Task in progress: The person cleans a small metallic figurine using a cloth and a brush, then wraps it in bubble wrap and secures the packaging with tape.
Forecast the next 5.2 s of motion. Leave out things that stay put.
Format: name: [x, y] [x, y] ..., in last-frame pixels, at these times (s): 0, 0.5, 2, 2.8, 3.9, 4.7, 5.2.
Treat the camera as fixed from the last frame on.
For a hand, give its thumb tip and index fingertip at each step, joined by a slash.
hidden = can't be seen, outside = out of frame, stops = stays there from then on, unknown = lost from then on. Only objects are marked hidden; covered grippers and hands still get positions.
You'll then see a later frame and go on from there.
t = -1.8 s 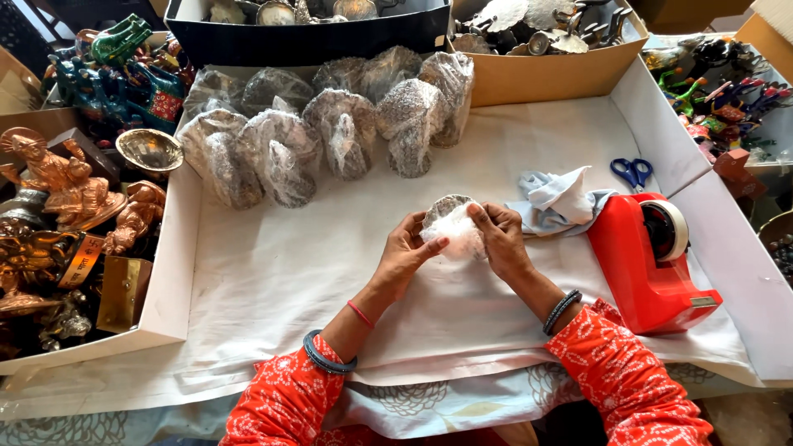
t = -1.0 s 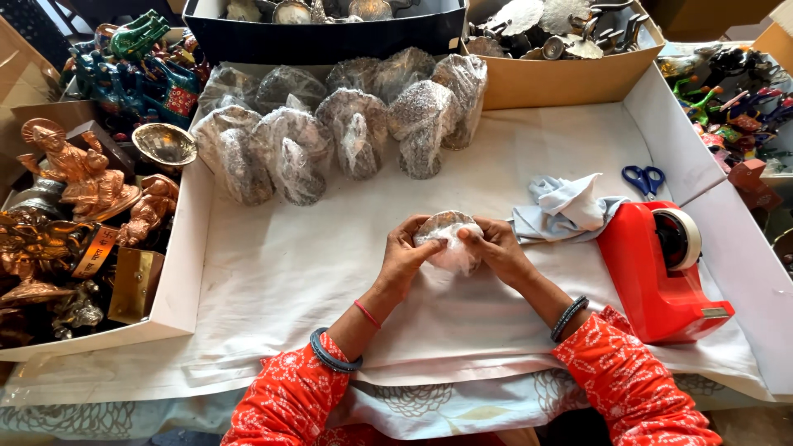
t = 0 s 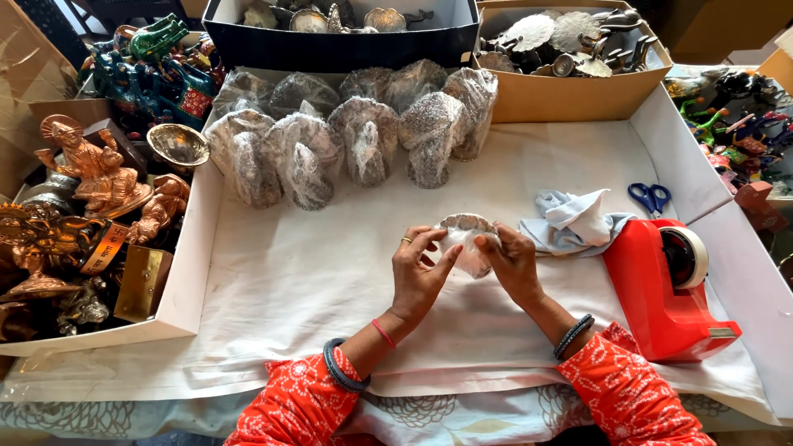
small metal figurine in bubble wrap: [468, 244] [464, 249] [447, 239] [441, 239] stops
strip of clear tape: hidden hidden hidden hidden [725, 333] [719, 360] [630, 350]
left hand: [460, 249]/[448, 232] [447, 239]/[433, 215] [434, 231]/[443, 226] [430, 230]/[436, 221] [431, 237]/[437, 228] stops
right hand: [480, 237]/[485, 244] [476, 241]/[485, 250] [478, 233]/[469, 228] [752, 348]/[756, 341] [736, 327]/[739, 325] [728, 362]/[723, 358] [628, 348]/[628, 347]

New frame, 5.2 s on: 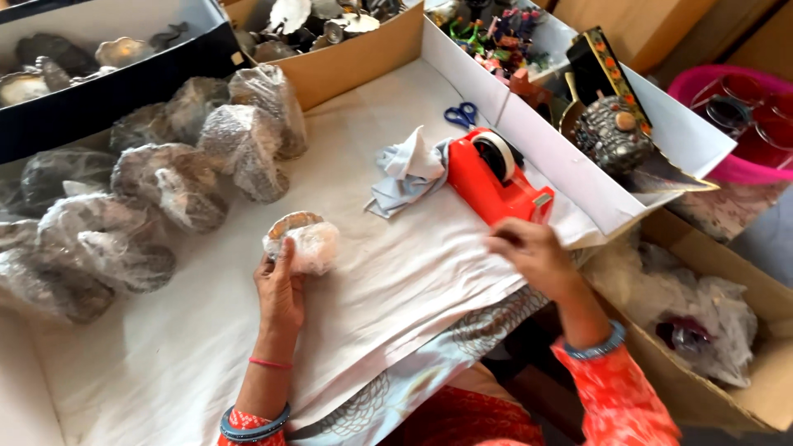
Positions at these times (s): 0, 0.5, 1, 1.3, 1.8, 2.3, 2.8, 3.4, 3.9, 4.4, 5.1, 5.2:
small metal figurine in bubble wrap: [302, 243] [296, 247] [292, 247] [291, 247] [291, 246] [292, 245] [294, 244] [299, 245] [300, 246] [299, 250] [306, 256] [310, 257]
strip of clear tape: [491, 243] [303, 202] [313, 214] [312, 215] [309, 217] [311, 216] [311, 215] [324, 206] [311, 229] [301, 240] [307, 240] [310, 240]
left hand: [287, 242]/[290, 227] [279, 246]/[284, 233] [273, 248]/[278, 234] [272, 247]/[277, 233] [273, 246]/[277, 233] [274, 245]/[279, 232] [274, 244]/[280, 232] [279, 245]/[283, 234] [281, 243]/[290, 232] [292, 246]/[298, 234] [295, 251]/[304, 241] [293, 251]/[304, 241]
right hand: [488, 242]/[489, 241] [302, 198]/[305, 196] [312, 204]/[315, 206] [310, 206]/[314, 207] [307, 211]/[311, 210] [309, 210]/[313, 209] [309, 210]/[313, 208] [319, 195]/[321, 198] [310, 220]/[311, 222] [305, 245]/[312, 235] [308, 240]/[322, 216] [310, 237]/[323, 209]

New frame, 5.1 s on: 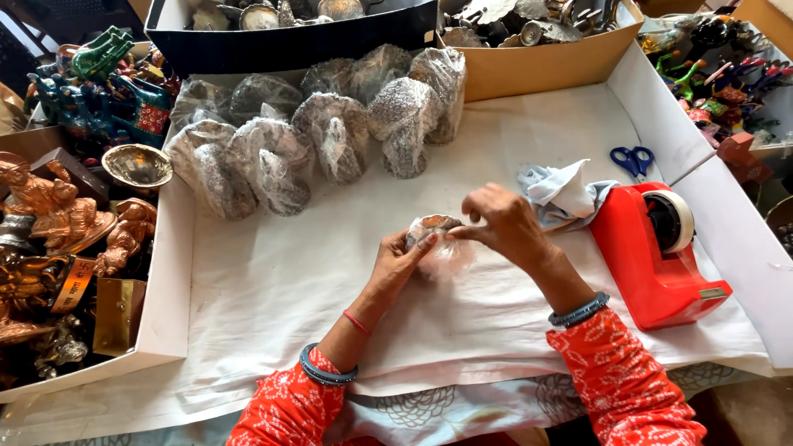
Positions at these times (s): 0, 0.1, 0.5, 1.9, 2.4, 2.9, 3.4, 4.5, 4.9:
black scrub brush: [730, 217] [730, 217] [730, 217] [730, 217] [730, 217] [730, 217] [730, 217] [709, 204] [751, 188]
left hand: [432, 238]/[440, 231] [431, 238]/[440, 231] [418, 229]/[428, 230] [436, 256]/[420, 234] [430, 251]/[421, 233] [431, 249]/[424, 237] [416, 250]/[413, 238] [425, 240]/[424, 228] [432, 241]/[431, 229]
right hand: [449, 234]/[471, 217] [451, 231]/[473, 210] [460, 212]/[463, 210] [446, 246]/[442, 235] [443, 245]/[435, 228] [445, 249]/[447, 239] [437, 244]/[436, 240] [686, 217]/[687, 210] [709, 209]/[728, 198]

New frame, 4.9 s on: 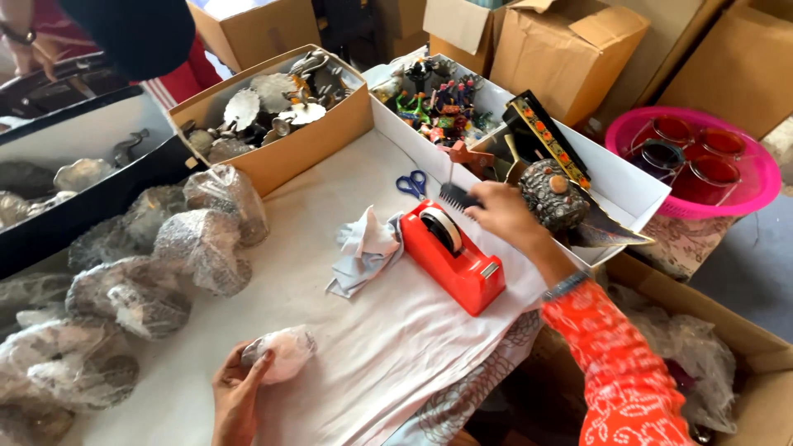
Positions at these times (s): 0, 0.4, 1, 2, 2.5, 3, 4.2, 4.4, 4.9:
small metal figurine in bubble wrap: [281, 354] [281, 351] [268, 350] [264, 357] [271, 353] [271, 353] [265, 362] stops
black scrub brush: [462, 199] [402, 232] [281, 299] [275, 299] [303, 285] [311, 298] [324, 283] stops
right hand: [465, 211]/[472, 198] [411, 239]/[403, 236] [286, 322]/[275, 290] [268, 316]/[259, 286] [295, 290]/[295, 271] [303, 307]/[306, 288] [275, 347]/[277, 342] [271, 347]/[274, 332] [272, 351]/[277, 347]

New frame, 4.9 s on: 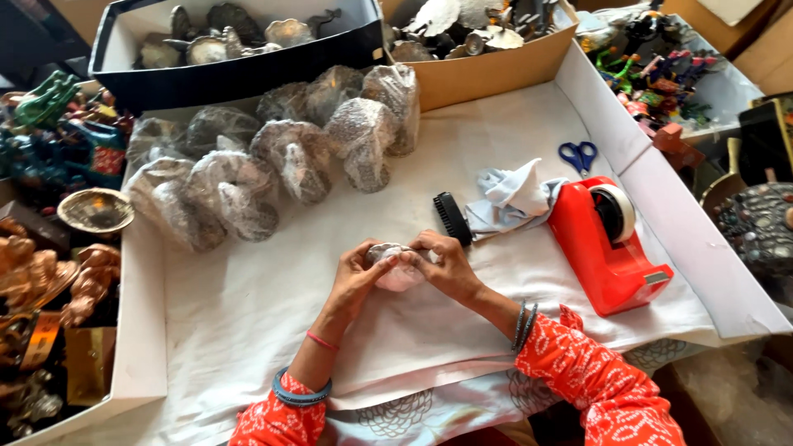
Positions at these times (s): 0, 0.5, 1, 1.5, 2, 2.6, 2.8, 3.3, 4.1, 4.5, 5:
strip of clear tape: hidden hidden hidden hidden hidden [643, 252] [653, 247] [660, 284] [435, 272] [407, 258] [418, 261]
left hand: [392, 259]/[394, 251] [393, 259]/[394, 254] [397, 262]/[400, 253] [398, 261]/[400, 253] [397, 256]/[400, 248] [399, 256]/[402, 249] [401, 256]/[404, 249] [396, 254]/[398, 248] [401, 262]/[401, 254] [402, 264]/[403, 258] [403, 269]/[406, 263]
right hand: [402, 257]/[405, 256] [402, 257]/[405, 254] [406, 258]/[411, 254] [408, 257]/[411, 251] [557, 245]/[558, 240] [653, 258]/[650, 261] [661, 254]/[658, 258] [671, 291]/[672, 284] [439, 274]/[445, 269] [410, 258]/[421, 254] [418, 260]/[436, 253]

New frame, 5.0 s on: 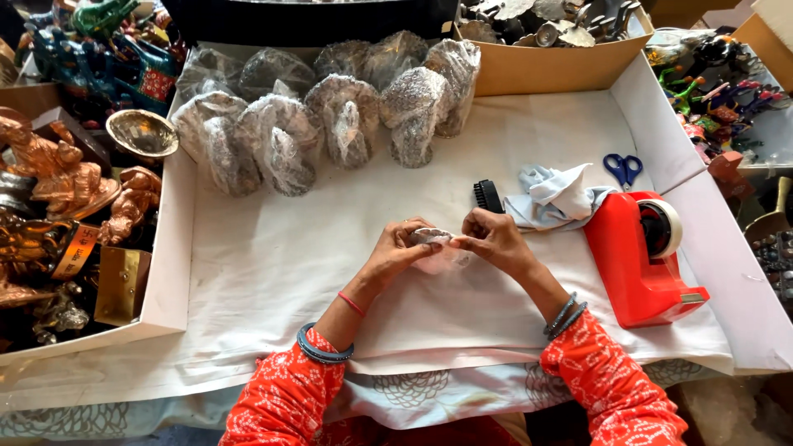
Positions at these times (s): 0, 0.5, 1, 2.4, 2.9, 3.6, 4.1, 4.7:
small metal figurine in bubble wrap: [439, 250] [438, 241] [454, 226] [435, 232] [441, 220] [439, 222] [341, 190] [239, 194]
left hand: [440, 247]/[443, 242] [432, 238]/[432, 229] [455, 257]/[436, 188] [417, 216]/[416, 209] [414, 217]/[414, 210] [415, 219]/[412, 215] [306, 195]/[307, 187] [206, 203]/[208, 195]
right hand: [452, 241]/[470, 238] [471, 223]/[473, 225] [478, 219]/[471, 198] [455, 230]/[450, 226] [463, 220]/[458, 216] [460, 223]/[457, 217] [462, 219]/[471, 191] [449, 232]/[453, 205]

